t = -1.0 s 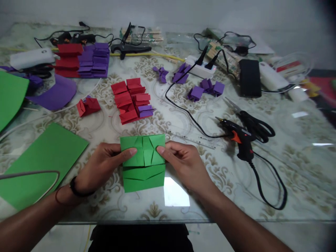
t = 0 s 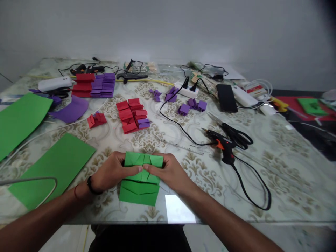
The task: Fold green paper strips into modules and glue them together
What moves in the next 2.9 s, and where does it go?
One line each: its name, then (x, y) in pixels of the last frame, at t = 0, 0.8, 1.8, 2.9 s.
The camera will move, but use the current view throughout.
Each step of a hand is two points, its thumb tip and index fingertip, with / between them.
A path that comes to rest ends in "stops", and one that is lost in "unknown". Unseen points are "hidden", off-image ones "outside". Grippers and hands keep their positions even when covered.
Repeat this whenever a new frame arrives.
folded green paper box: (141, 178) (141, 177) (140, 183) (143, 188)
left hand: (144, 170)/(142, 171) (144, 174)/(144, 176) (145, 168)/(138, 181) (143, 170)/(130, 181)

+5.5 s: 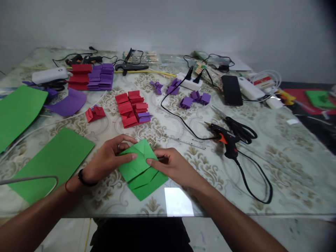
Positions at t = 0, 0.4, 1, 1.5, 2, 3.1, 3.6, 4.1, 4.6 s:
folded green paper box: (142, 170) (143, 170) (146, 165) (147, 162) (149, 171) (147, 174) (150, 175) (152, 176) (148, 171)
left hand: (138, 156)/(135, 144) (144, 165)/(139, 151) (136, 148)/(134, 148) (132, 157)/(139, 147) (133, 165)/(143, 153) (132, 162)/(134, 162) (132, 162)/(146, 159) (142, 178)/(136, 170) (140, 165)/(128, 162)
right hand: (143, 161)/(150, 168) (142, 168)/(152, 171) (150, 152)/(162, 168) (150, 155)/(149, 146) (149, 160)/(153, 156) (156, 163)/(150, 157) (161, 161)/(150, 156) (163, 157)/(149, 162) (167, 149)/(157, 151)

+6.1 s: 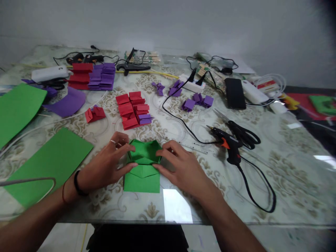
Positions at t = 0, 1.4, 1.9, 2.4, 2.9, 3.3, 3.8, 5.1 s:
folded green paper box: (143, 166) (144, 171) (141, 170) (134, 167) (139, 167) (144, 169) (146, 169) (143, 168)
left hand: (134, 162)/(135, 152) (135, 158)/(142, 146) (133, 150)/(136, 149) (125, 142)/(125, 142) (121, 146)/(126, 144) (135, 169)/(138, 161) (141, 173)/(154, 158) (149, 194)/(154, 160)
right hand: (155, 163)/(156, 157) (150, 162)/(146, 152) (146, 169)/(142, 165) (145, 195)/(143, 199) (153, 190)/(149, 193) (159, 179)/(153, 170) (152, 184)/(147, 174) (149, 201)/(144, 175)

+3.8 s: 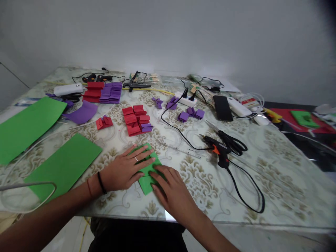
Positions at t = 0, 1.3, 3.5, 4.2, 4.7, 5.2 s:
folded green paper box: (149, 169) (146, 170) (127, 169) stops
green rectangular paper sheet: (64, 166) (64, 166) hidden (146, 157) (146, 151) (148, 145)
left hand: (144, 174)/(155, 160) (150, 194)/(155, 163) unknown
right hand: (154, 184)/(149, 175) (151, 202)/(146, 177) (131, 196)/(115, 193) (160, 154)/(155, 150) (161, 158)/(157, 148) (166, 151)/(160, 147)

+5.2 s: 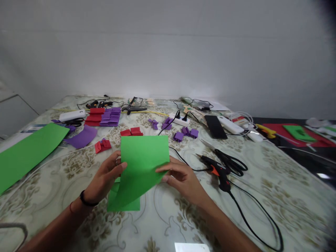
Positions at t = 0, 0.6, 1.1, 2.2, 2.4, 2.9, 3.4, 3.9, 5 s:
green rectangular paper sheet: (143, 170) (142, 175) (140, 173) (164, 240) (149, 191) (145, 178) (147, 184) (152, 189) (150, 202)
right hand: (160, 177)/(155, 173) (172, 175)/(160, 149) (156, 173)/(158, 174) (164, 162)/(161, 164) (171, 162)/(168, 148) (153, 187)/(145, 169) (144, 181)/(144, 173) (151, 173)/(149, 177) (143, 188)/(141, 190)

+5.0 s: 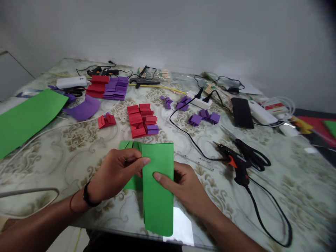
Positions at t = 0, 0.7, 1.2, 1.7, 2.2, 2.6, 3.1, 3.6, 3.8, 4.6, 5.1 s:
green rectangular paper sheet: (159, 188) (161, 203) (162, 205) (162, 205) (161, 206) (161, 206) (160, 207) (158, 202) (158, 204) (158, 189) (156, 179)
left hand: (150, 159)/(144, 173) (153, 163)/(153, 160) (152, 163)/(156, 157) (152, 162)/(157, 154) (152, 162)/(157, 157) (153, 162)/(157, 157) (152, 161)/(155, 156) (148, 154)/(151, 149) (148, 154)/(151, 149) (155, 164)/(143, 175) (151, 163)/(135, 174)
right hand: (152, 173)/(148, 173) (159, 166)/(157, 170) (157, 165)/(155, 169) (157, 167)/(155, 169) (165, 156)/(168, 170) (166, 156)/(168, 171) (167, 154)/(165, 166) (160, 158)/(162, 172) (160, 157)/(160, 172) (166, 152)/(171, 166) (164, 153)/(163, 164)

